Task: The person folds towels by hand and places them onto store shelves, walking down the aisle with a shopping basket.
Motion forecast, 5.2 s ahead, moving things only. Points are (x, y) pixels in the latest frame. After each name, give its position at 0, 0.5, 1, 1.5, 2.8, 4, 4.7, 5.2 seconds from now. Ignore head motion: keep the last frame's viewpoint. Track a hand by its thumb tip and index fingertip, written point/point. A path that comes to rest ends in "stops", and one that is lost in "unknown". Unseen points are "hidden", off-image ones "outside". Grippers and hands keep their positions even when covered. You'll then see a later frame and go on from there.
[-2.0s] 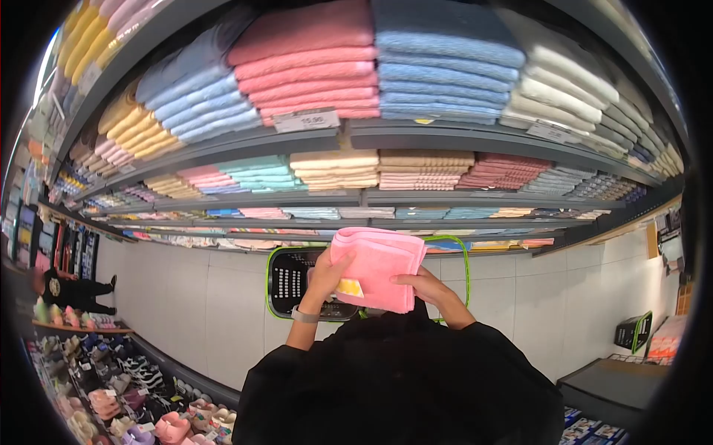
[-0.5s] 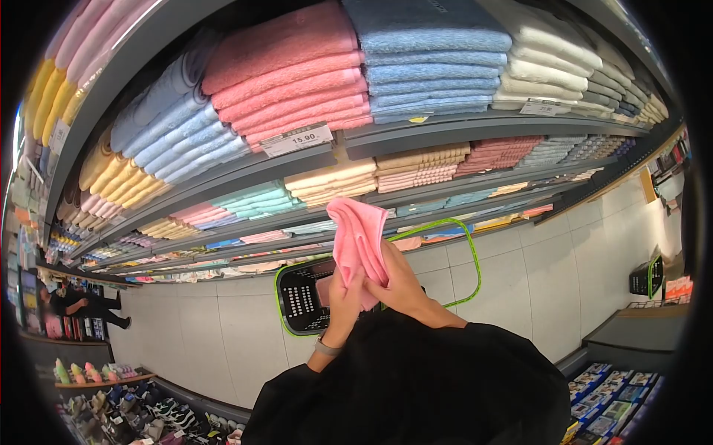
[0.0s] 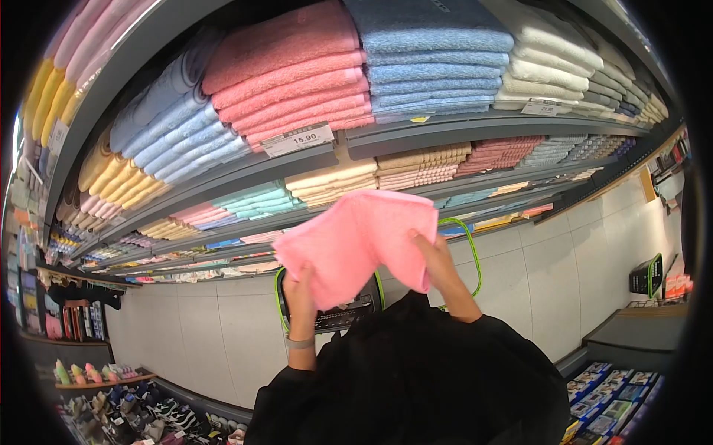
pink towel with yellow tag: (356, 239) (368, 262) (390, 271) (386, 293) (404, 237) (376, 284) (380, 283) (373, 261)
left hand: (309, 264)/(307, 253) (297, 267)/(304, 259) (330, 270)/(323, 255) (370, 281)/(365, 269) (347, 301)/(351, 295) (365, 279)/(357, 269) (363, 279)/(362, 269) (254, 293)/(257, 292)
right hand: (412, 234)/(405, 231) (422, 249)/(411, 238) (399, 269)/(387, 255) (389, 263)/(372, 269) (432, 221)/(418, 215) (377, 275)/(365, 277) (378, 260)/(370, 271) (476, 184)/(458, 183)

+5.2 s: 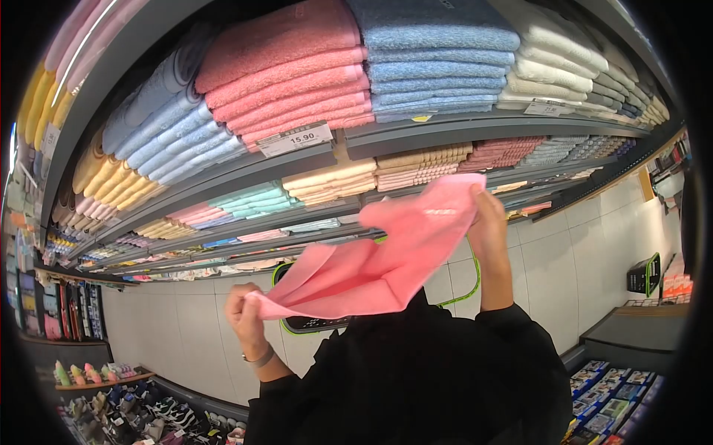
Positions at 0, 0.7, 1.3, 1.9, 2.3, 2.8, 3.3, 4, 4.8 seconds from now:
pink towel with yellow tag: (373, 265) (362, 277) (368, 287) (364, 284) (373, 263) (395, 281) (403, 271) (410, 257) (353, 252)
left hand: (251, 297)/(254, 295) (363, 294)/(364, 289) (356, 275)/(354, 272) (354, 265)/(353, 265) (359, 283)/(353, 275) (380, 300)/(374, 263) (387, 301)/(381, 286) (357, 292)/(351, 286) (264, 284)/(252, 285)
right hand: (478, 186)/(460, 185) (378, 256)/(372, 266) (373, 275)/(365, 272) (362, 275)/(364, 270) (402, 253)/(390, 244) (418, 258)/(405, 257) (426, 240)/(418, 244) (459, 212)/(447, 214) (449, 201)/(436, 201)

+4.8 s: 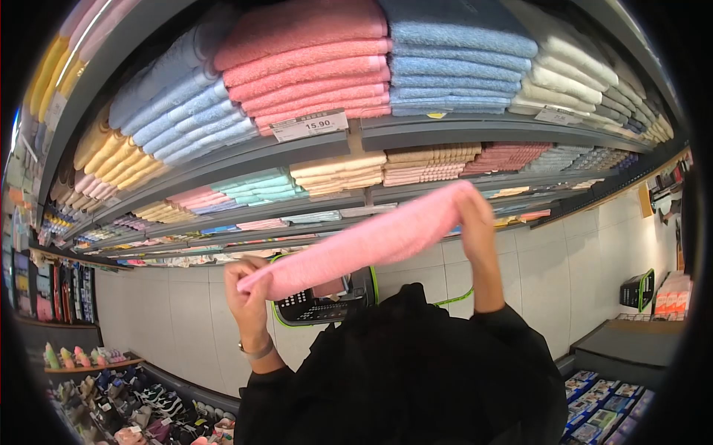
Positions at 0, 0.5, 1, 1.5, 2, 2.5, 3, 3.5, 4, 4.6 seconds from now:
pink towel with yellow tag: (362, 243) (349, 239) (350, 242) (443, 292) (390, 257) (351, 247) (362, 285) (350, 277) (310, 277) (319, 261)
left hand: (269, 271)/(256, 272) (231, 252)/(225, 249) (242, 260)/(238, 255) (417, 389)/(439, 382) (295, 281)/(291, 274) (301, 259)/(297, 251) (364, 264)/(359, 249) (335, 264)/(333, 258) (252, 263)/(253, 259) (223, 248)/(228, 238)
right hand: (459, 198)/(446, 197) (450, 199)/(441, 195) (454, 194)/(444, 196) (488, 177)/(470, 178) (492, 191)/(480, 192) (404, 231)/(404, 232) (368, 261)/(369, 256) (358, 271)/(358, 254) (380, 268)/(383, 263) (402, 258)/(416, 256)

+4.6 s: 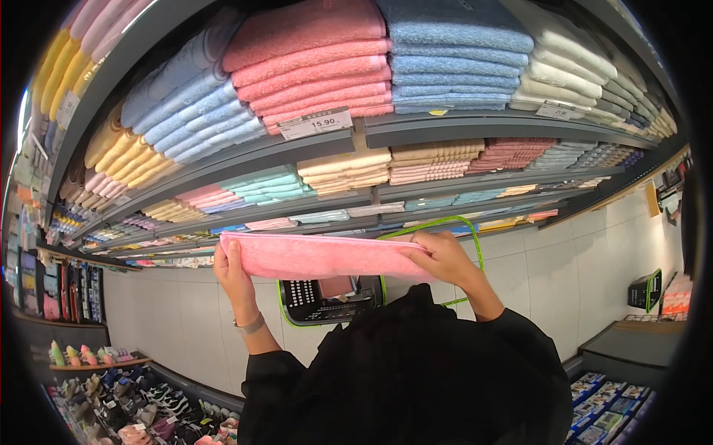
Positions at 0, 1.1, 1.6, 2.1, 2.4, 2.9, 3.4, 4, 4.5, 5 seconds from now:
pink towel with yellow tag: (325, 256) (366, 236) (357, 234) (360, 235) (378, 243) (383, 252) (388, 252) (376, 243) (377, 245) (398, 242)
left hand: (231, 243)/(236, 234) (345, 244)/(343, 235) (370, 252)/(366, 241) (386, 259)/(379, 240) (361, 262)/(366, 250) (347, 249)/(350, 231) (351, 259)/(349, 247) (332, 252)/(328, 246) (341, 244)/(335, 221) (388, 242)/(378, 234)
right hand: (406, 253)/(421, 251) (389, 221)/(380, 227) (381, 231)/(369, 233) (375, 239)/(367, 237) (394, 232)/(386, 229) (402, 234)/(394, 229) (412, 237)/(401, 232) (420, 222)/(411, 219) (412, 223)/(404, 217) (411, 225)/(404, 223)

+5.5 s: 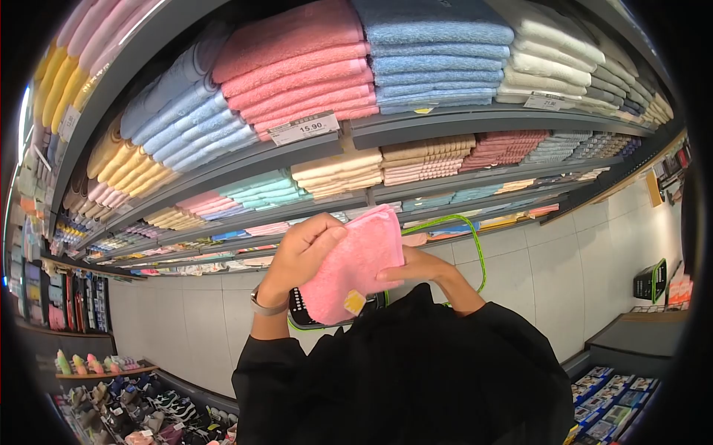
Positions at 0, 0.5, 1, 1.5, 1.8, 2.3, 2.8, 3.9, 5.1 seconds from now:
pink towel with yellow tag: (354, 264) (349, 263) (370, 257) (363, 256) (357, 247) (369, 240) (354, 248) stops
left hand: (340, 232)/(340, 237) (325, 212)/(328, 222) (307, 254)/(333, 249) (328, 255)/(327, 238) (321, 247)/(315, 228) (337, 265)/(334, 242) (322, 262)/(315, 250) (309, 230)/(318, 217) (303, 238)/(309, 227)
right hand: (379, 275)/(368, 261) (380, 278)/(369, 259) (395, 242)/(388, 236) (394, 234)/(385, 233) (401, 231)/(391, 232) (412, 217)/(407, 217) (395, 225)/(391, 213) (389, 197)/(376, 198) (403, 195)/(393, 198)

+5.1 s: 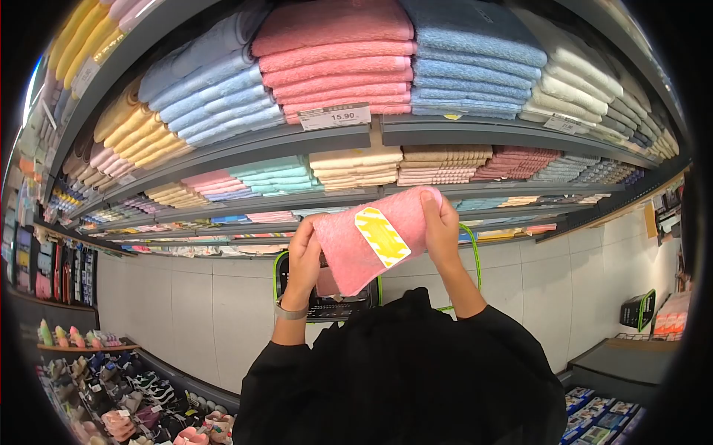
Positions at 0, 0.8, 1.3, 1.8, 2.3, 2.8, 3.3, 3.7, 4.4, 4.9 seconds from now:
pink towel with yellow tag: (370, 238) (366, 249) (370, 253) (382, 259) (368, 223) (402, 245) (404, 263) (408, 257) (406, 263) (401, 270)
left hand: (321, 227)/(327, 217) (321, 226)/(325, 221) (321, 228)/(321, 217) (358, 263)/(350, 236) (341, 245)/(334, 230) (408, 303)/(409, 280) (373, 251)/(366, 234) (374, 244)/(365, 235) (381, 234)/(371, 226) (378, 226)/(368, 226)
right hand: (426, 195)/(414, 197) (408, 234)/(402, 214) (402, 240)/(392, 228) (400, 245)/(391, 240) (422, 227)/(411, 220) unknown

